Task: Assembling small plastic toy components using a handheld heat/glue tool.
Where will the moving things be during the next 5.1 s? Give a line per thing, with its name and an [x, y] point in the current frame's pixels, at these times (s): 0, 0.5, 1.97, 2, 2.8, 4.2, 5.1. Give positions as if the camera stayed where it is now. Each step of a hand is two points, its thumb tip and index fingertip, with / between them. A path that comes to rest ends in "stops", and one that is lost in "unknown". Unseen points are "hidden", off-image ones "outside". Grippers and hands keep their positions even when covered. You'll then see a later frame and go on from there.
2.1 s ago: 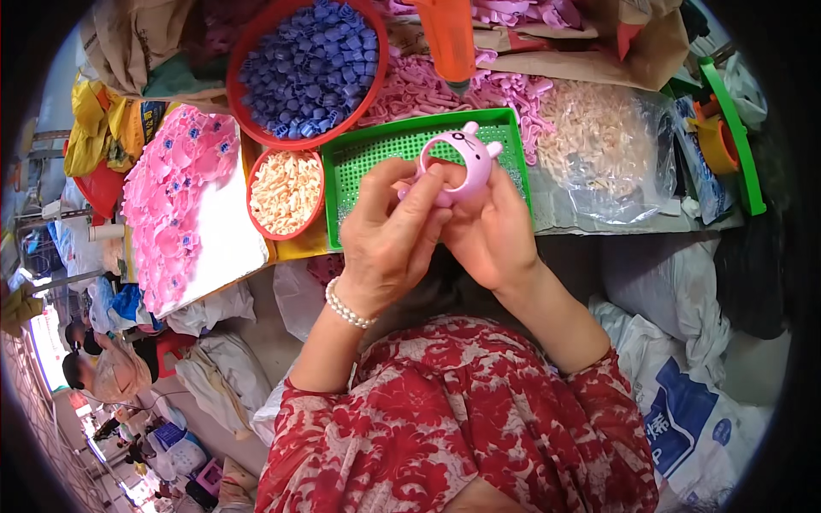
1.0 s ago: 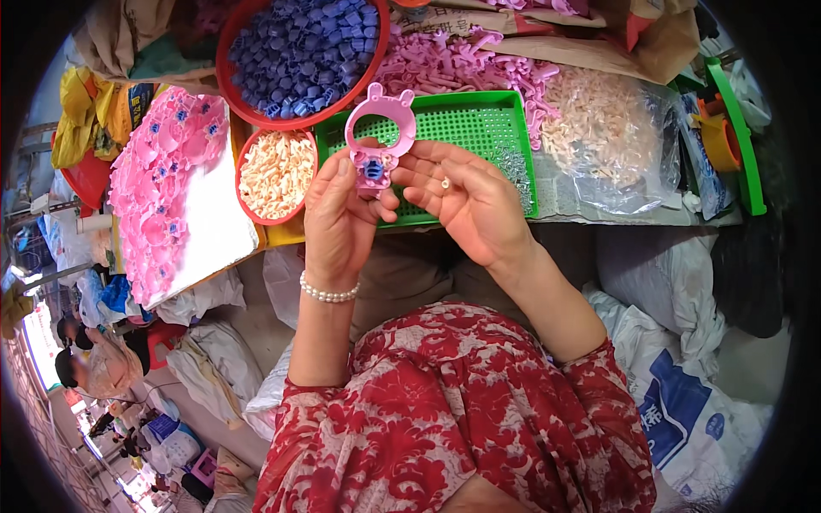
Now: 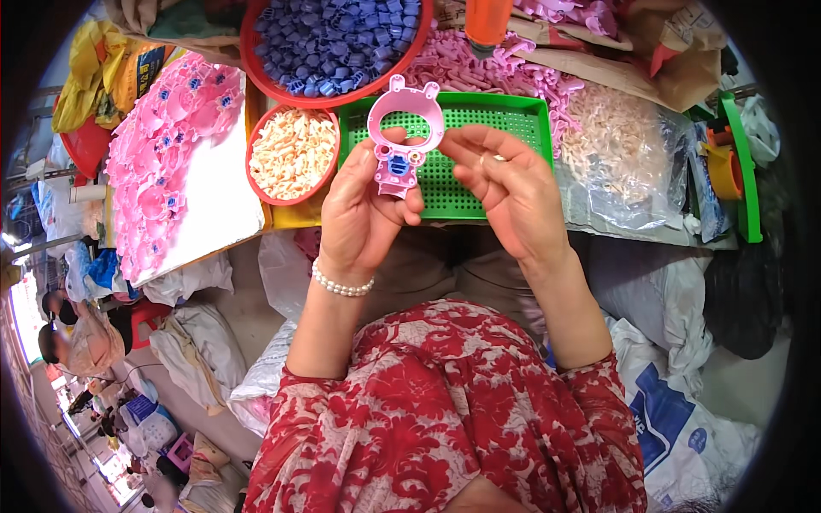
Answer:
pink bear-shaped toy shell: [402, 140] [407, 144] [428, 140] stops
small cream plastic part: [498, 159] [488, 171] [403, 144] [404, 144] [419, 140] stops
left hand: [363, 148]/[399, 133] [362, 153]/[403, 136] [393, 146]/[420, 137] [394, 145]/[420, 139] [393, 142]/[417, 148] [399, 140]/[420, 149] [401, 141]/[422, 147]
right hand: [495, 141]/[470, 124] [509, 152]/[478, 169] [449, 154]/[421, 137] [448, 156]/[420, 138] [444, 144]/[427, 130] [437, 137]/[436, 130] [445, 137]/[451, 136]

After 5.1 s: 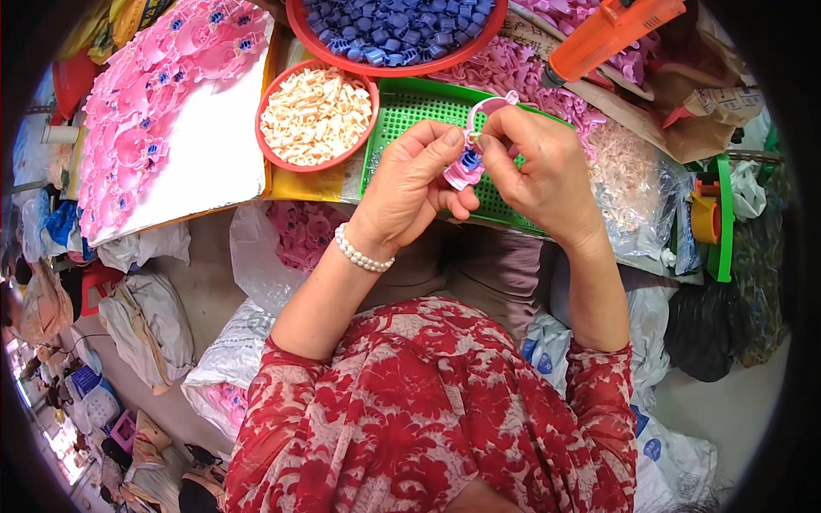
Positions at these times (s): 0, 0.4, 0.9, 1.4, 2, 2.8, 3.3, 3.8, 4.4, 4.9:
right hand: [494, 138]/[502, 138] [495, 146]/[508, 147] [504, 143]/[508, 141] [506, 127]/[510, 130] [497, 130]/[499, 127] [499, 133]/[498, 116] [484, 132]/[495, 129] [493, 143]/[493, 135] [517, 158]/[502, 140] [499, 163]/[487, 138]

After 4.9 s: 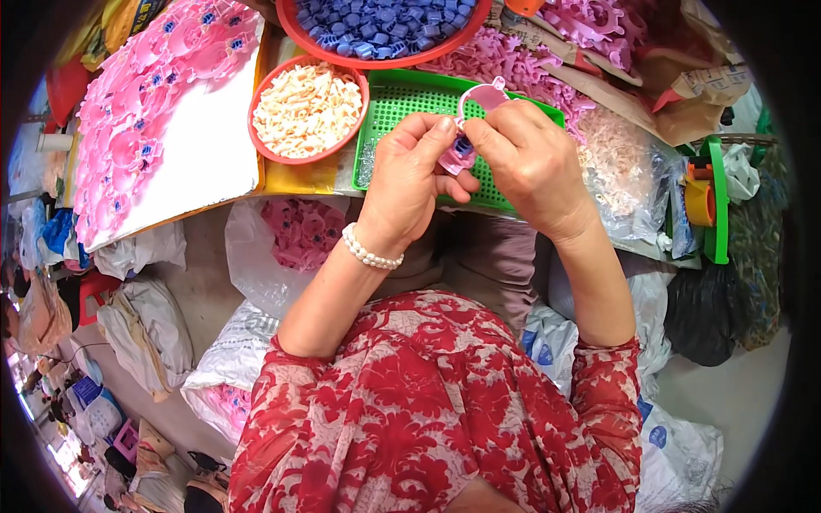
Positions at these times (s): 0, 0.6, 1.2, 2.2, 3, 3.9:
right hand: [491, 148]/[477, 124] [483, 143]/[475, 127] [498, 144]/[483, 125] [496, 147]/[481, 125] [482, 142]/[484, 130] [492, 149]/[496, 141]

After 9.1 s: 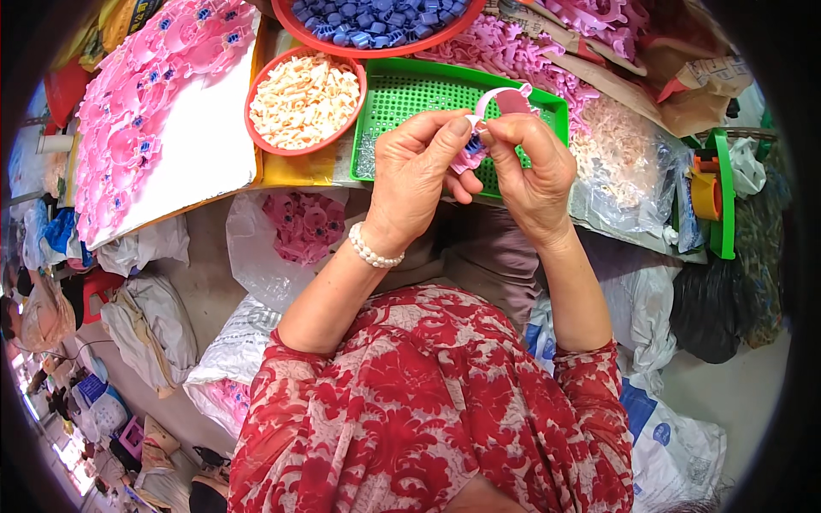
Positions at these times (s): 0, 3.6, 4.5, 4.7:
left hand: [462, 121]/[475, 121] [485, 143]/[483, 133] [487, 158]/[480, 139] [487, 162]/[480, 143]
right hand: [487, 136]/[494, 126] [491, 142]/[505, 135] [493, 149]/[504, 142] [491, 151]/[502, 144]

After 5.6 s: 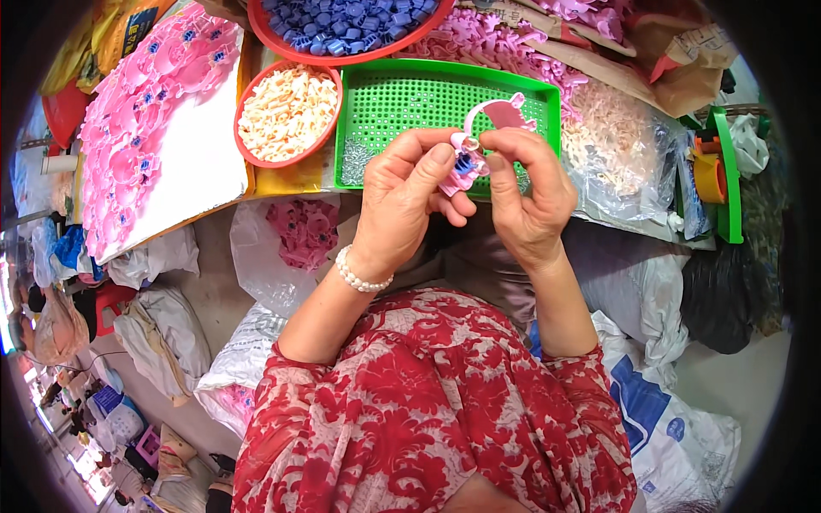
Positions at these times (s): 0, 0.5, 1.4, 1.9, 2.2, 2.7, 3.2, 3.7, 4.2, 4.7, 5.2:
pink bear-shaped toy shell: [477, 141] [482, 144] [474, 140] [475, 134] [456, 150] [426, 132] [395, 110] [395, 98] [443, 98] [442, 99] [449, 99]
small cream plastic part: [470, 144] [464, 143] [450, 143] [452, 137] hidden hidden hidden hidden hidden hidden hidden
orange electric handheld tool: [528, 5] [528, 5] [528, 5] [528, 5] [528, 5] outside outside [595, 30] [614, 47] [615, 55] [617, 57]
left hand: [445, 144]/[461, 136] [433, 138]/[462, 137] [424, 138]/[461, 134] [433, 139]/[459, 125] [418, 156]/[439, 139] [388, 143]/[411, 126] [366, 129]/[383, 106] [370, 123]/[386, 97] [417, 114]/[436, 95] [412, 111]/[434, 94] [419, 111]/[440, 93]
right hand: [488, 152]/[495, 141] [506, 158]/[513, 149] [528, 137]/[537, 125] [539, 137]/[545, 123] [545, 97]/[560, 72] outside [535, 1]/outside [557, 26]/[548, 11] [587, 37]/[564, 27] [598, 49]/[566, 32] [603, 54]/[567, 34]

